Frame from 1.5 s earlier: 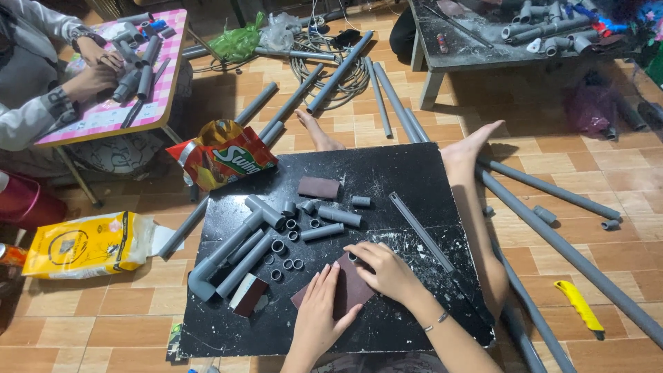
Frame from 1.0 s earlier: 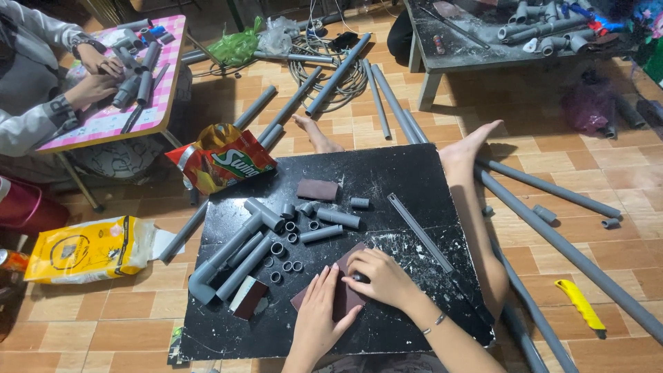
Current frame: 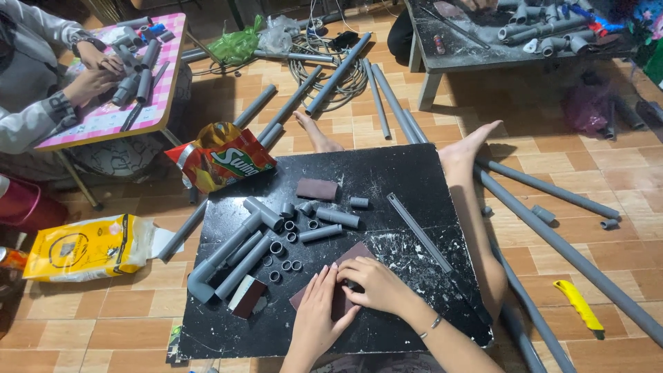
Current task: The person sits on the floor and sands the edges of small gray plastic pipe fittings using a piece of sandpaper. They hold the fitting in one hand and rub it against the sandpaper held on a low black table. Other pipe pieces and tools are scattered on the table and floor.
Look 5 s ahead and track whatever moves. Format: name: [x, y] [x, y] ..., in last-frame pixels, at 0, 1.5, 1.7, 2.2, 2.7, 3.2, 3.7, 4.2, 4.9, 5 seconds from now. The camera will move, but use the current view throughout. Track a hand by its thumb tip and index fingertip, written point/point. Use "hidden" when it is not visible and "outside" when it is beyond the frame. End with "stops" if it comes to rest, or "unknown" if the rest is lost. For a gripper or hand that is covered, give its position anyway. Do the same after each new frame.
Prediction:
short gray plastic pipe fitting: [347, 283] [352, 262] [352, 266] [348, 269] [347, 276] [345, 279] [351, 272] [356, 264] [348, 279] [356, 266]
right hand: [347, 288]/[341, 279] [349, 268]/[346, 256] [348, 273]/[347, 261] [351, 274]/[345, 262] [341, 286]/[341, 272] [340, 290]/[337, 276] [344, 283]/[346, 271] [349, 269]/[351, 261] [340, 287]/[342, 276] [348, 271]/[350, 262]

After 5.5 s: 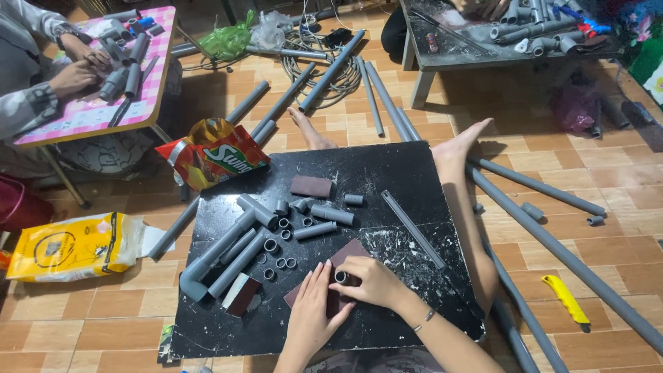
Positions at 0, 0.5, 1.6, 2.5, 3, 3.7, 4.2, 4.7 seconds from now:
short gray plastic pipe fitting: [343, 278] [344, 274] [358, 258] [360, 268] [348, 274] hidden hidden hidden
right hand: [335, 287]/[338, 274] [335, 280]/[337, 270] [351, 262]/[355, 257] [351, 271]/[353, 269] [341, 278]/[348, 275] [342, 261]/[349, 260] [344, 267]/[348, 264] [344, 270]/[350, 272]

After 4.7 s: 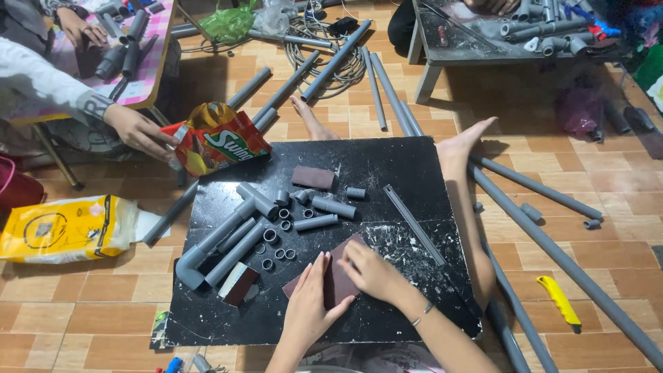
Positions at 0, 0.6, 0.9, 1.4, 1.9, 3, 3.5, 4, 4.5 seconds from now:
short gray plastic pipe fitting: hidden hidden [348, 267] [354, 255] [351, 249] [349, 273] [352, 269] [358, 262] [355, 256]
right hand: [343, 262]/[348, 264] [355, 243]/[356, 242] [333, 272]/[339, 267] [339, 265]/[344, 257] [348, 256]/[344, 242] [344, 284]/[346, 276] [348, 281]/[350, 271] [357, 273]/[357, 262] [350, 265]/[351, 256]

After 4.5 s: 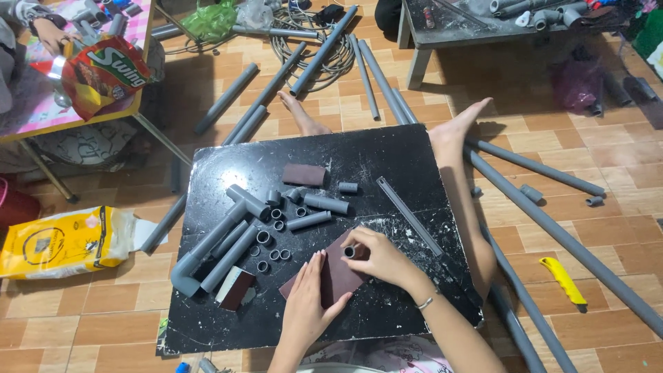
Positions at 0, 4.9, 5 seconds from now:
left hand: [349, 295]/[319, 255] [359, 344]/[367, 348] [327, 308]/[335, 285]
right hand: [347, 261]/[348, 252] [338, 258]/[329, 242] [340, 256]/[331, 227]

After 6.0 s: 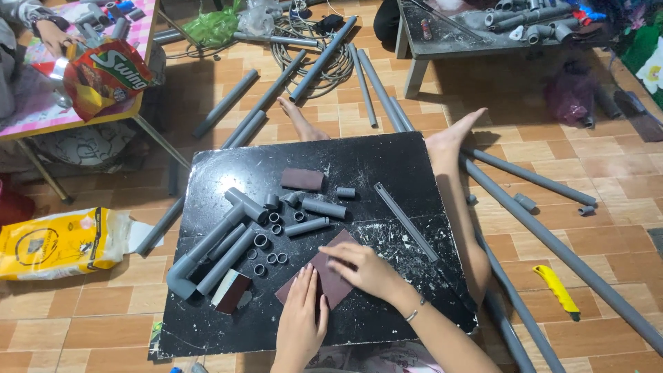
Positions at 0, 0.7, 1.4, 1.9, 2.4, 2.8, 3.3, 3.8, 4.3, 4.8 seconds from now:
short gray plastic pipe fitting: [340, 260] [333, 265] [336, 259] [344, 250] [343, 250] [332, 267] [340, 254] [345, 266] [327, 281] [341, 266]
right hand: [332, 266]/[321, 249] [332, 273]/[324, 262] [331, 270]/[325, 254] [341, 255]/[337, 243] [338, 257]/[334, 243] [327, 279]/[324, 264] [339, 265]/[332, 249] [341, 275]/[336, 269] [326, 287]/[320, 279] [337, 273]/[335, 264]

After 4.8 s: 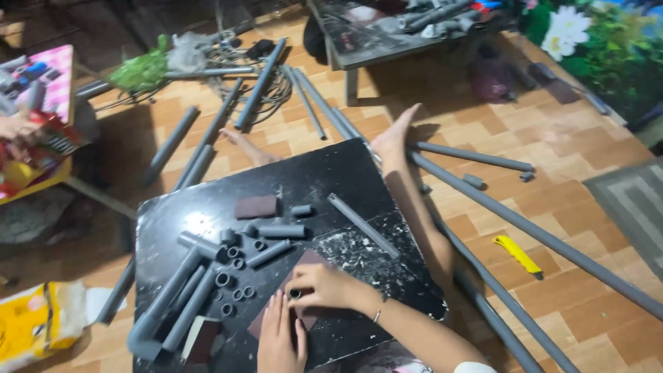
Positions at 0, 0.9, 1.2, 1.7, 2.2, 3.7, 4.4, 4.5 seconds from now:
short gray plastic pipe fitting: [296, 293] [310, 281] [303, 282] [315, 285] [302, 294] [311, 283] [305, 282] [306, 290]
right hand: [292, 302]/[291, 292] [304, 292]/[304, 283] [297, 292]/[297, 286] [309, 295]/[306, 287] [297, 307]/[295, 296] [304, 296]/[302, 284] [304, 291]/[295, 280] [310, 298]/[297, 289]

